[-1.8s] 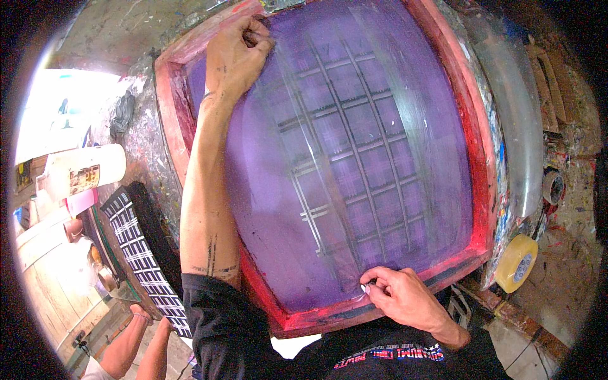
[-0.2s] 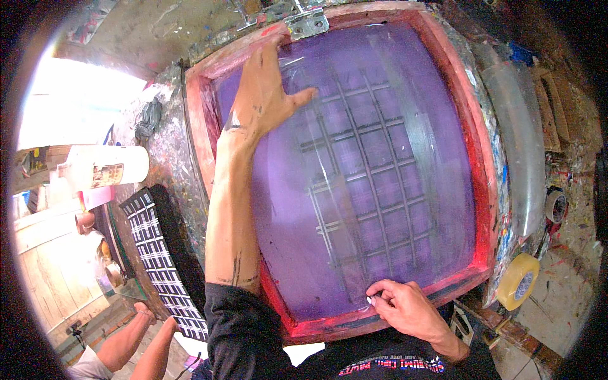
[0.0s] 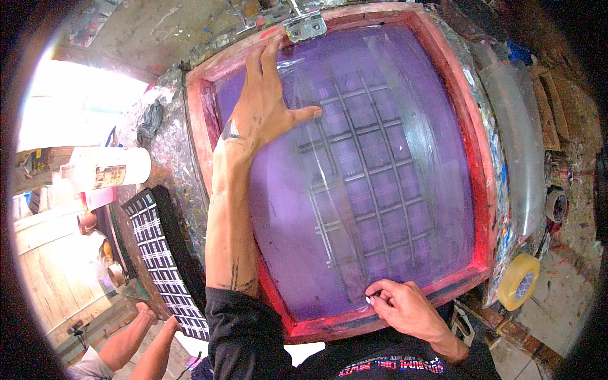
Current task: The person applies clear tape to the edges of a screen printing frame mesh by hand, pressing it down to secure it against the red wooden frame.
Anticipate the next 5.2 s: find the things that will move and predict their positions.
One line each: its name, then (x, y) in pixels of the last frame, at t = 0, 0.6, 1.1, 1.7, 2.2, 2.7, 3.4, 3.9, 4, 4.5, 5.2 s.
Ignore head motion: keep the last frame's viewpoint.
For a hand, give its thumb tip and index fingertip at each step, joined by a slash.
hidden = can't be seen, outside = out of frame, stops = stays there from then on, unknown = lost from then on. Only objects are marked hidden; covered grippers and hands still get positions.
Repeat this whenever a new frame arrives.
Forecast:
strip of clear tape: (333, 180) (331, 183) (328, 185) (324, 183) (325, 184) (322, 196) (330, 202) stops
left hand: (315, 109)/(279, 35) (332, 168)/(318, 83) (341, 211)/(332, 131) unknown
right hand: (371, 301)/(371, 294) (370, 300)/(370, 294) (370, 299)/(371, 291) (370, 297)/(371, 291) (371, 297)/(370, 291) (369, 305)/(376, 298) (434, 279)/(437, 280) stops

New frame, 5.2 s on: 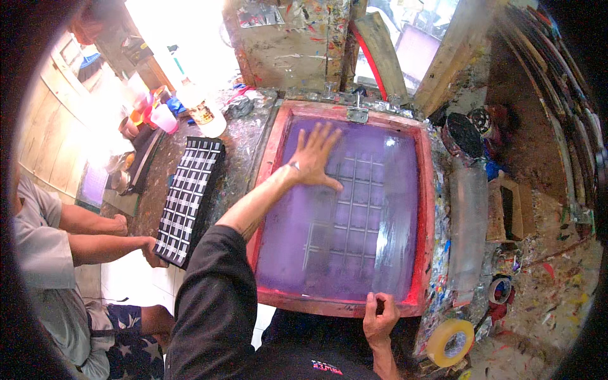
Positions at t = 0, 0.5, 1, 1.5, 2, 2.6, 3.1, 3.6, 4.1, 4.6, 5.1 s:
yellowish roll of clear tape: (450, 342) (450, 342) (450, 342) (450, 342) (450, 342) (449, 342) outside outside (457, 343) (445, 340) (445, 340)
strip of clear tape: hidden hidden hidden hidden hidden hidden (352, 318) (339, 313) (324, 306) (307, 297) (316, 202)
left hand: (340, 194)/(342, 136) (343, 139)/(321, 101) (330, 230)/(332, 179) (330, 239)/(335, 194) (326, 218)/(329, 165) (429, 333)/(451, 322) (330, 277)/(328, 271) (190, 147)/(201, 137) (170, 174)/(182, 159) (200, 147)/(216, 128) (328, 130)/(323, 127)
right hand: (371, 295)/(375, 299) (373, 296)/(376, 301) (369, 295)/(373, 299) (370, 298)/(373, 300) (368, 298)/(371, 301) (424, 356)/(445, 350) outside outside (431, 356)/(444, 346) (390, 368)/(400, 356) (282, 338)/(306, 298)

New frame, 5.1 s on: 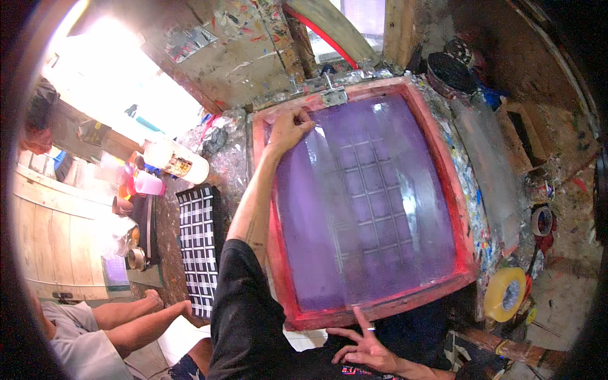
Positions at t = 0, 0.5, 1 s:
strip of clear tape: (332, 207) (320, 209) (318, 216)
left hand: (313, 125)/(306, 124) (314, 127)/(305, 122) (335, 256)/(332, 199)
right hand: (348, 354)/(358, 307) (333, 347)/(339, 305) (334, 344)/(336, 304)

